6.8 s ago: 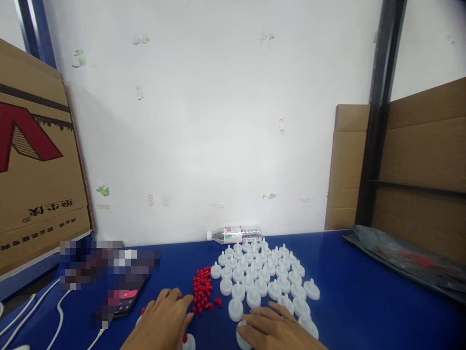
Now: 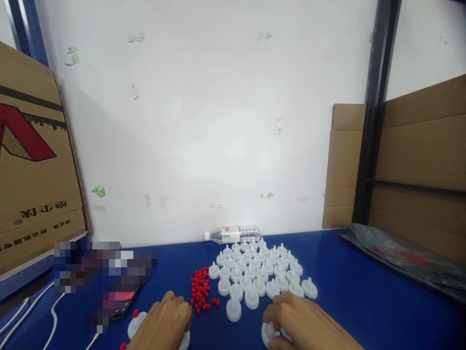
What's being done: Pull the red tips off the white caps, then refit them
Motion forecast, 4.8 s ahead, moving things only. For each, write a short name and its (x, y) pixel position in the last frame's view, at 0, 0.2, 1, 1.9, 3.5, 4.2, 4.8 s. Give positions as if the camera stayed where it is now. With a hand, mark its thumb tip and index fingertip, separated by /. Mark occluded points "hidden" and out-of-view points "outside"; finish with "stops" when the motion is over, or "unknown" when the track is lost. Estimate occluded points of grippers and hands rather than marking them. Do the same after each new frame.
white plastic nozzle cap: (270, 333) hidden hidden outside (257, 307) (213, 285) (169, 304)

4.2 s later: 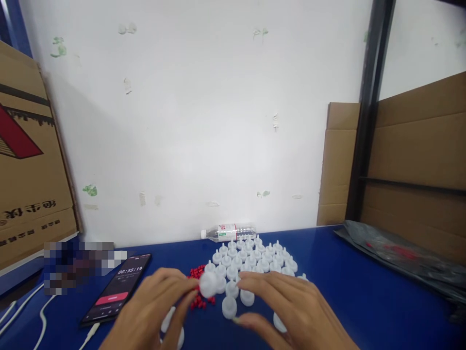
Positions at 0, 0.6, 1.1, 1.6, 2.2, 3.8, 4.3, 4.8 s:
white plastic nozzle cap: (208, 284) (164, 303) hidden hidden (164, 305) stops
white plastic nozzle cap: hidden hidden (282, 331) (269, 339) (253, 349) (248, 311) (216, 306) (180, 302)
small red tip: (197, 286) hidden hidden hidden (163, 294) stops
left hand: (189, 293)/(202, 283) (150, 294)/(160, 301) (159, 314)/(190, 297) (176, 335)/(196, 311) (185, 326)/(196, 332) unknown
right hand: (245, 319)/(238, 288) (260, 303)/(254, 304) (291, 333)/(259, 322) unknown

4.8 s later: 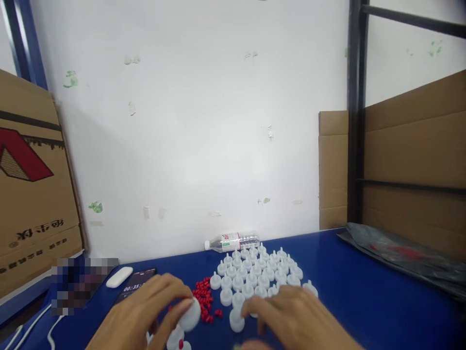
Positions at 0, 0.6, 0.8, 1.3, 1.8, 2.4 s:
white plastic nozzle cap: (189, 313) (167, 294) stops
white plastic nozzle cap: (286, 310) (286, 310) (286, 310) (278, 320) (279, 325) (257, 307)
small red tip: (171, 308) (168, 295) (167, 292) (166, 285) stops
left hand: (188, 289)/(189, 290) (175, 279)/(168, 287) (185, 275)/(180, 282) (209, 311)/(211, 313) (209, 299)/(212, 309) (226, 304)/(244, 297)
right hand: (242, 328)/(252, 314) (270, 270)/(280, 279) (266, 288)/(277, 293) (264, 347)/(267, 316) outside/(275, 319) (259, 322)/(248, 304)

